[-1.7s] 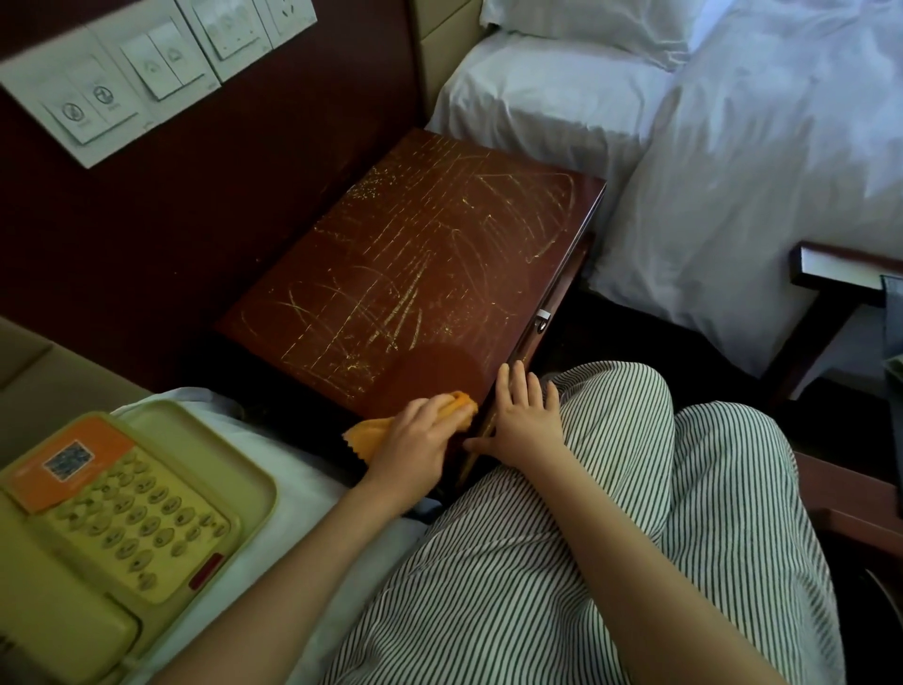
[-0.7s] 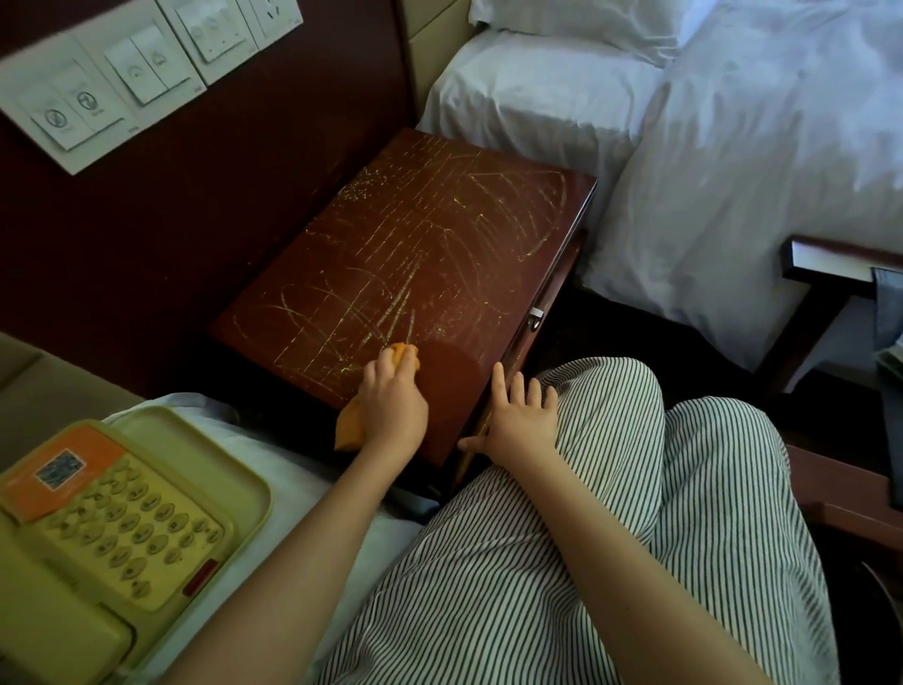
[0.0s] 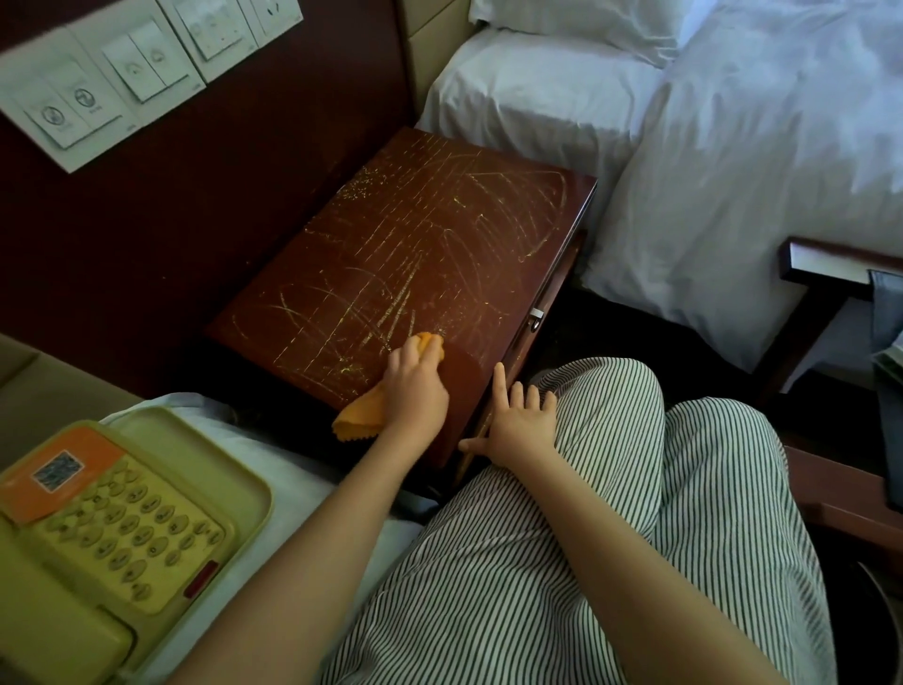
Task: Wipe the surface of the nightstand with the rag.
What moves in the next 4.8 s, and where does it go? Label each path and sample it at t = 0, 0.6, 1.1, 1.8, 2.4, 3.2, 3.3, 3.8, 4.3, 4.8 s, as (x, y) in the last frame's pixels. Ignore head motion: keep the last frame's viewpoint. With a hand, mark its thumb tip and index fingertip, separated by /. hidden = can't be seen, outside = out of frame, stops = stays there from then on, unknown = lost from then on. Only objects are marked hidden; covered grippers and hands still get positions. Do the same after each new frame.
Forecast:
orange rag: (388, 391) (384, 390) (389, 413) (397, 406) (386, 399) (405, 388) (426, 386) (410, 384) (410, 402) (376, 449)
left hand: (427, 366)/(433, 327) (424, 366)/(431, 327) (415, 413)/(433, 370) (429, 395)/(441, 353) (415, 389)/(423, 347) (448, 352)/(441, 316) (474, 354)/(471, 313) (458, 347)/(454, 319) (435, 398)/(444, 369) (391, 452)/(410, 415)
right hand: (456, 436)/(499, 358) (455, 435)/(500, 357) (460, 435)/(499, 358) (466, 424)/(502, 356) (463, 436)/(508, 356) (467, 435)/(509, 351) (468, 433)/(512, 350) (465, 437)/(505, 351) (460, 440)/(499, 350) (440, 454)/(468, 352)

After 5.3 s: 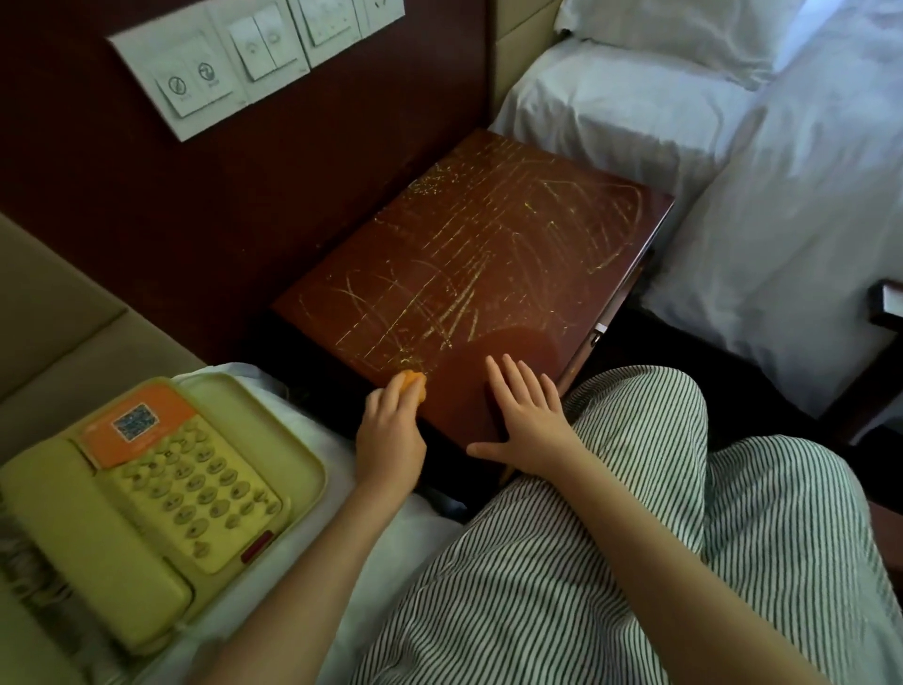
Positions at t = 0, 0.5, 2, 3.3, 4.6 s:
orange rag: (395, 410) (395, 392) (445, 410) (417, 380) (420, 374)
left hand: (405, 419)/(419, 380) (418, 380)/(410, 355) (462, 418)/(473, 378) (440, 372)/(458, 336) (446, 360)/(459, 327)
right hand: (463, 444)/(491, 350) (468, 446)/(497, 350) (471, 439)/(499, 354) (480, 422)/(506, 356) (477, 429)/(507, 357)

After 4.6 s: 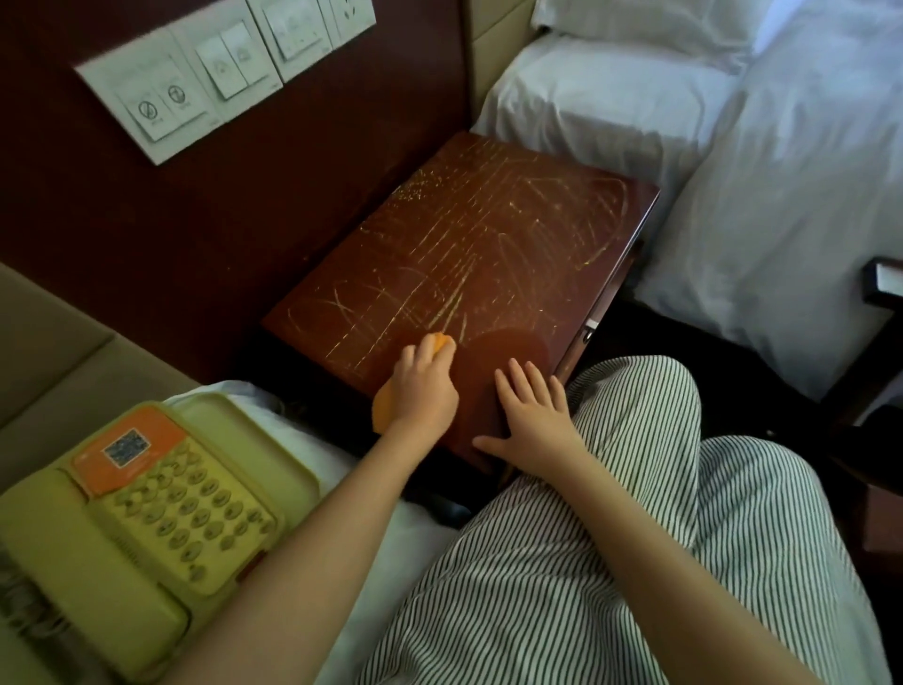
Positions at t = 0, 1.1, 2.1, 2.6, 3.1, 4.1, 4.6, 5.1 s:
orange rag: (411, 381) (386, 377) (416, 382) (399, 372) (426, 398) (411, 368) (405, 365) (420, 381)
left hand: (436, 366)/(448, 332) (394, 361)/(408, 332) (453, 354)/(462, 325) (418, 356)/(412, 329) (446, 395)/(451, 369) (448, 335)/(443, 308) (439, 339)/(436, 312) (442, 374)/(456, 352)
right hand: (470, 434)/(497, 360) (479, 421)/(491, 369) (483, 408)/(488, 370) (502, 394)/(515, 355) (502, 394)/(513, 354) (494, 401)/(509, 354) (498, 397)/(514, 352) (505, 395)/(520, 351)

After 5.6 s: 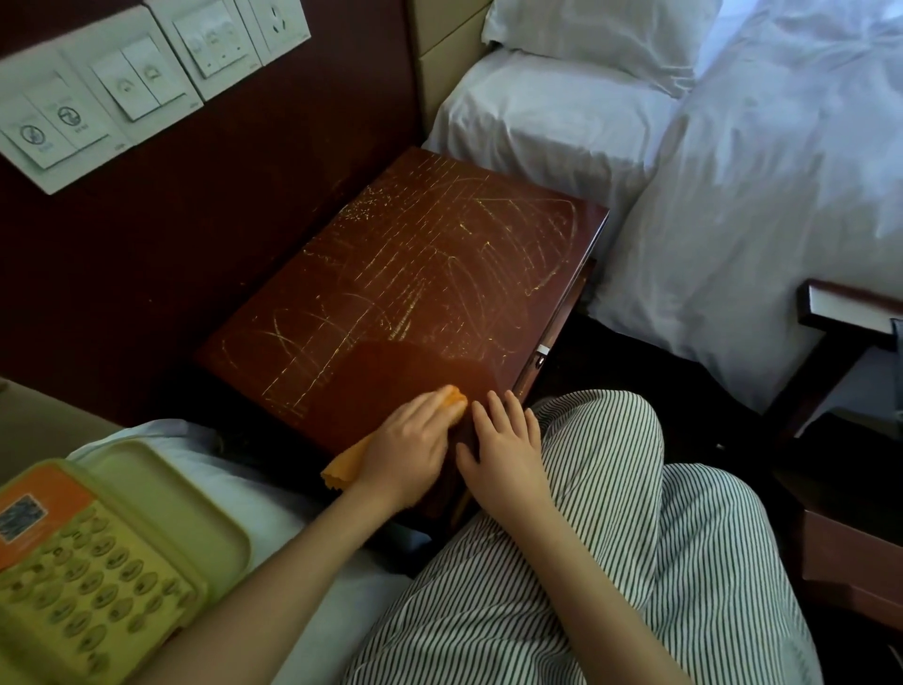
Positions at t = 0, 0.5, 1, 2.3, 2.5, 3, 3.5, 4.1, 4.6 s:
orange rag: (394, 441) (405, 414) (387, 418) (408, 415) (451, 402) (399, 413) (403, 438) (407, 447) (296, 469)
left hand: (445, 426)/(459, 402) (451, 380)/(452, 350) (427, 385)/(427, 355) (452, 381)/(455, 350) (503, 377)/(512, 349) (447, 382)/(459, 354) (456, 431)/(480, 406) (459, 430)/(471, 403) (285, 447)/(289, 418)
right hand: (459, 431)/(476, 383) (485, 430)/(508, 383) (497, 429)/(522, 386) (465, 467)/(527, 390) (464, 462)/(535, 386) (454, 471)/(517, 390) (461, 450)/(525, 381) (461, 443)/(501, 385) (433, 434)/(460, 381)

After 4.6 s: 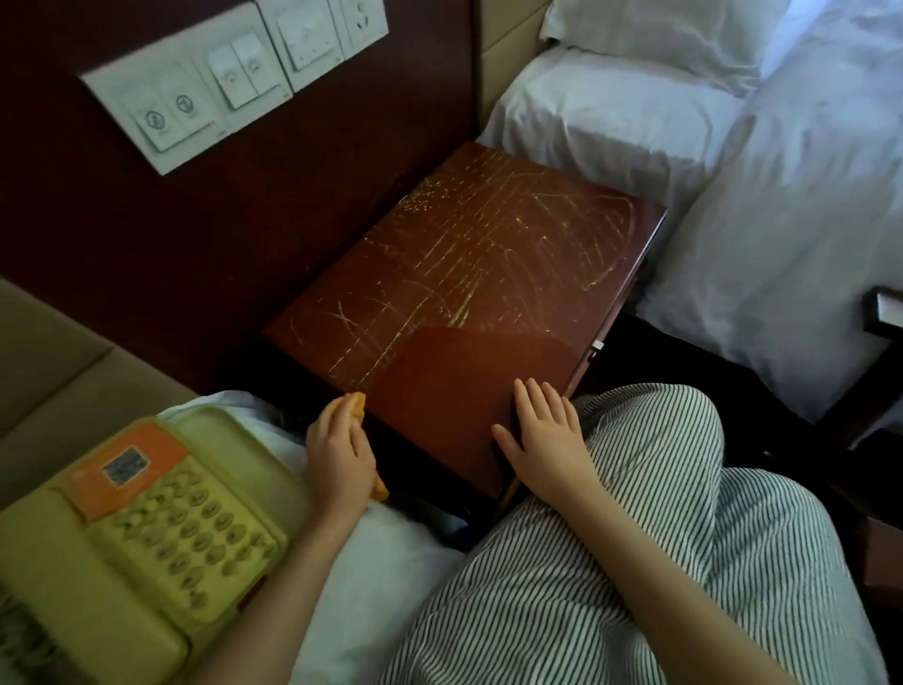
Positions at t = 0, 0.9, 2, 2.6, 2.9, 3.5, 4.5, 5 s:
orange rag: (360, 443) (359, 430) (348, 407) (361, 396) (376, 400) (379, 392) (407, 402) (377, 377)
left hand: (351, 422)/(354, 395) (363, 427)/(377, 397) (369, 394)/(374, 355) (380, 382)/(390, 351) (387, 389)/(403, 362) (390, 382)/(408, 356) (426, 395)/(446, 366) (396, 357)/(410, 330)

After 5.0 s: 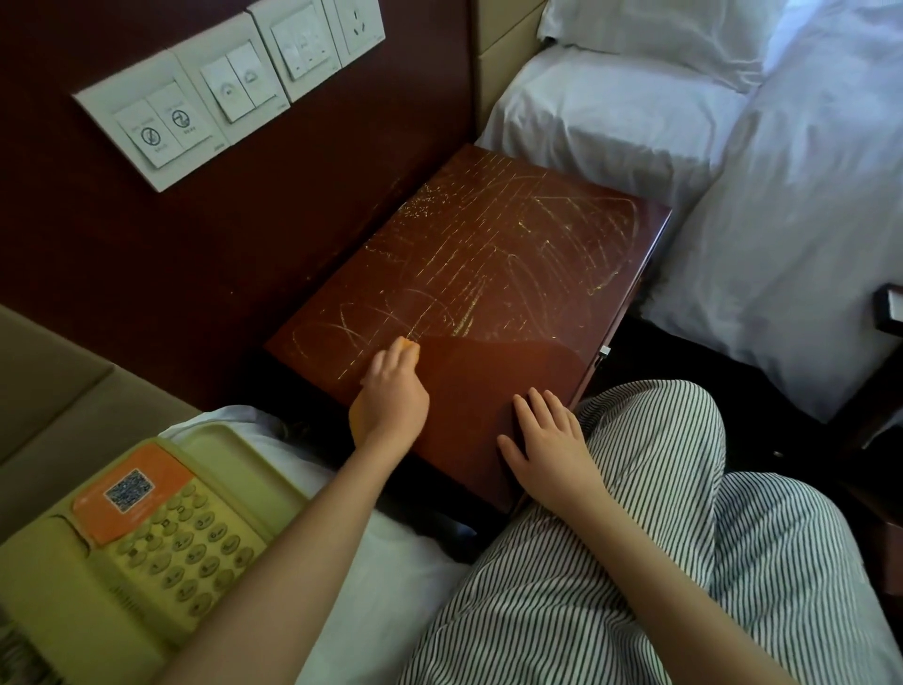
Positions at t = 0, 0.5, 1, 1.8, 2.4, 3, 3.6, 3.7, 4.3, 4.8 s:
orange rag: (382, 388) (378, 378) (376, 380) (405, 390) (419, 403) (331, 441) (350, 434) (339, 433) (335, 424) (355, 424)
left hand: (401, 368)/(415, 339) (398, 359)/(410, 333) (403, 357)/(416, 332) (440, 360)/(450, 330) (461, 375)/(468, 345) (335, 382)/(336, 369) (362, 404)/(370, 390) (345, 400)/(355, 387) (340, 390)/(351, 377) (362, 395)/(375, 380)
right hand: (499, 428)/(517, 383) (498, 427)/(515, 382) (494, 426)/(512, 381) (501, 421)/(521, 375) (506, 424)/(524, 379) (453, 427)/(452, 385) (459, 418)/(456, 379) (463, 420)/(459, 381) (472, 420)/(471, 381) (476, 421)/(476, 383)

